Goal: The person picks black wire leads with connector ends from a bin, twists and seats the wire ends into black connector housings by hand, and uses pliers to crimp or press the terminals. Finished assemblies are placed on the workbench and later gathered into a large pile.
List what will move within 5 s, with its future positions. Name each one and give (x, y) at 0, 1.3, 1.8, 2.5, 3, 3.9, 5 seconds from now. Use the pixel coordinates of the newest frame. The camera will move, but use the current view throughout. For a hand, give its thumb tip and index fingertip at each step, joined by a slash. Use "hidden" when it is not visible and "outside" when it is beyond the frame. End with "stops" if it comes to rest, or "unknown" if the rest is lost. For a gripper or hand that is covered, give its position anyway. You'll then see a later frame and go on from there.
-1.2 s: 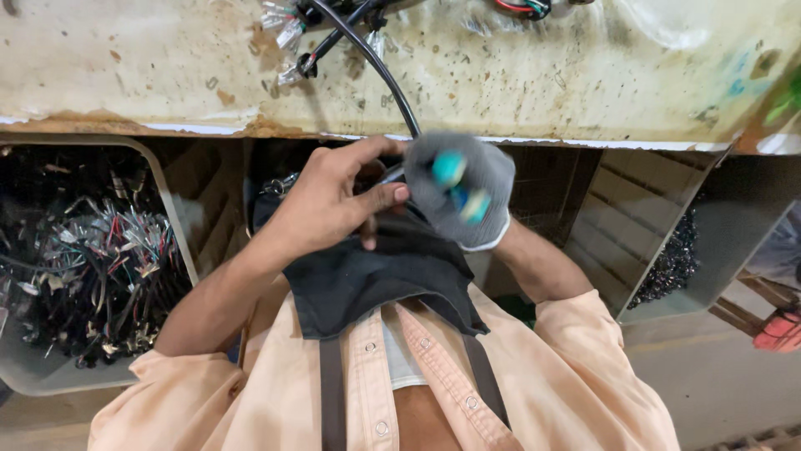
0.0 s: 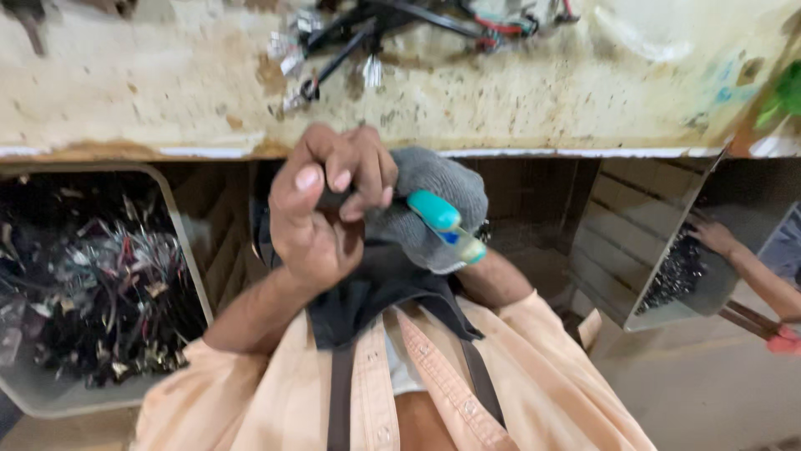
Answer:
teal-handled pliers: (444, 225) (623, 90) (503, 165) (443, 141) (500, 109) (425, 173) (607, 64)
round black connector housing: (333, 198) (369, 180) (357, 198) (344, 221) (328, 212) (345, 242) (299, 208)
small black connector insert: hidden hidden (381, 176) (408, 186) (431, 157) (498, 75) (498, 75)
left hand: (315, 166)/(340, 188) (381, 200)/(383, 162) (407, 185)/(387, 151) (400, 207)/(376, 173) (372, 220)/(341, 197) (405, 225)/(374, 233) (289, 239)/(328, 213)
right hand: (369, 197)/(372, 185) (506, 128)/(492, 102) (458, 144)/(455, 119) (427, 158)/(409, 150) (495, 98)/(514, 82) (365, 182)/(357, 175) (359, 193)/(366, 148)

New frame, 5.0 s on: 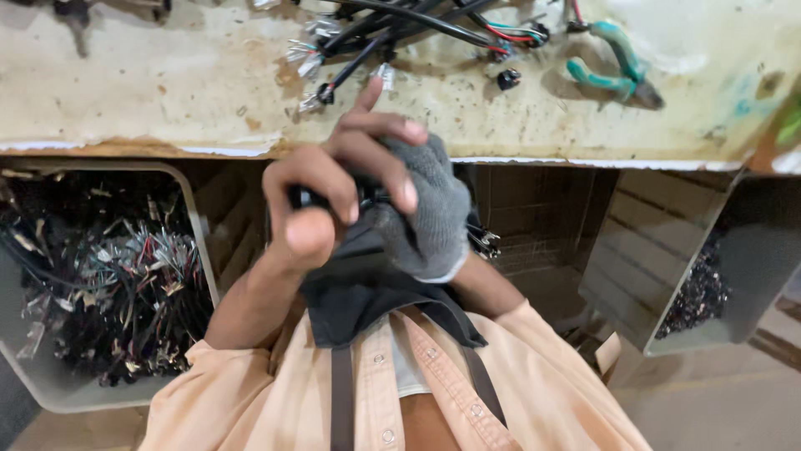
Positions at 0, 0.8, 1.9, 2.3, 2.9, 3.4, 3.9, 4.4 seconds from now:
teal-handled pliers: (618, 73) (618, 73) (618, 73) (618, 73) (618, 73) (618, 73) (618, 73) (582, 130)
round black connector housing: (308, 200) (332, 230) (321, 169) (325, 171) (365, 205) (381, 208) (358, 190) (336, 172)
small black connector insert: (508, 79) (508, 79) (508, 79) (508, 79) (440, 152) (391, 204) hidden hidden
left hand: (296, 227)/(337, 209) (384, 276)/(357, 257) (365, 150)/(369, 193) (392, 194)/(372, 175) (387, 217)/(402, 147) (403, 233)/(419, 157) (295, 176)/(310, 184) (332, 167)/(352, 182)
right hand: (370, 195)/(378, 152) (349, 210)/(358, 180) (373, 193)/(370, 170) (497, 118)/(517, 92) (380, 221)/(398, 196) (402, 210)/(413, 194) (574, 90)/(618, 47) (539, 169)/(575, 107)

